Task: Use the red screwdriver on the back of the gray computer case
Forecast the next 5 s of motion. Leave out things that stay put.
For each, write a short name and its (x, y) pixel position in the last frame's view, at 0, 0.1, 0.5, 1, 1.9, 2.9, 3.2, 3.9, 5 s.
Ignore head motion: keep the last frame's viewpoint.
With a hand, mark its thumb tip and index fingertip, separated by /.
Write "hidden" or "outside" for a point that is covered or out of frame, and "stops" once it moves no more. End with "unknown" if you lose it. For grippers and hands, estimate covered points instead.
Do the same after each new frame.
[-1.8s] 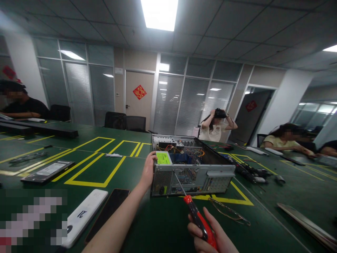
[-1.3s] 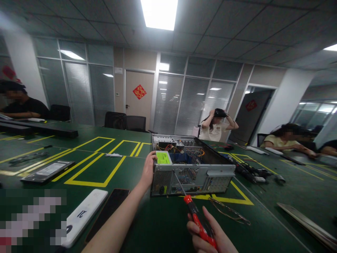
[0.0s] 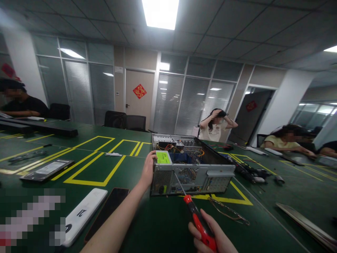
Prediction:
red and black screwdriver: (192, 208) (192, 209) (190, 210) (192, 209) (175, 212) (175, 210) (167, 209) (169, 207) (172, 207)
right hand: (198, 211)/(197, 235) (195, 215)/(193, 230) (195, 215)/(187, 217) (194, 210)/(191, 225) (179, 210)/(168, 220) (181, 209)/(170, 216) (177, 223)/(160, 216) (172, 210)/(159, 213) (180, 229)/(165, 211)

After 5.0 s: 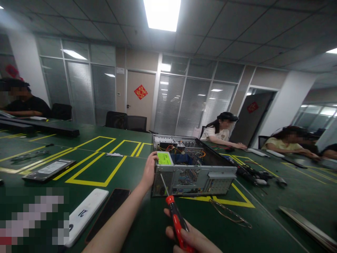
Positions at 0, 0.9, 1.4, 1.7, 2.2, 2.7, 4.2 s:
right hand: (181, 231)/(167, 213) (178, 218)/(165, 225) (179, 215)/(170, 226) (179, 214)/(174, 233) (177, 213)/(170, 226) (173, 213)/(166, 222) (170, 212)/(162, 223)

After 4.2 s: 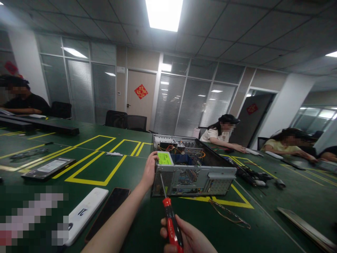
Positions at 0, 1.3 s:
red and black screwdriver: (169, 212) (185, 229)
right hand: (170, 212)/(161, 222) (187, 227)/(182, 236)

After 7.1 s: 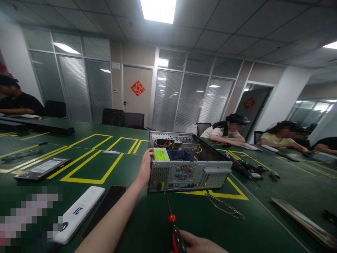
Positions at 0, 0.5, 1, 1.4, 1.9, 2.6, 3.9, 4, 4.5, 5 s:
red and black screwdriver: hidden (181, 221) (174, 223) (182, 221) stops

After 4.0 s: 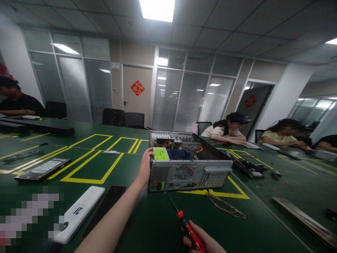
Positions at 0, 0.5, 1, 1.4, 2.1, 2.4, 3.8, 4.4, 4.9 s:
right hand: (184, 220)/(183, 235) (189, 221)/(181, 229) (185, 220)/(180, 231) (182, 223)/(186, 241) (182, 224)/(184, 241) (182, 225)/(173, 233) (181, 225)/(177, 234) (184, 220)/(179, 231) (184, 221)/(183, 240)

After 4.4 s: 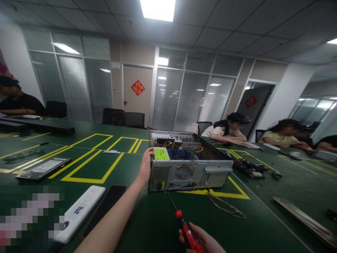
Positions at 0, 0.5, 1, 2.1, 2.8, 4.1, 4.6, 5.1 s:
red and black screwdriver: (182, 220) (183, 219) (181, 220) (186, 207) (184, 205) (179, 201) (185, 203) (178, 202)
right hand: (184, 220)/(180, 231) (184, 221)/(183, 239) (183, 222)/(180, 232) (193, 210)/(182, 217) (198, 226)/(181, 210) (192, 227)/(174, 206) (193, 219)/(176, 207) (190, 231)/(171, 209)

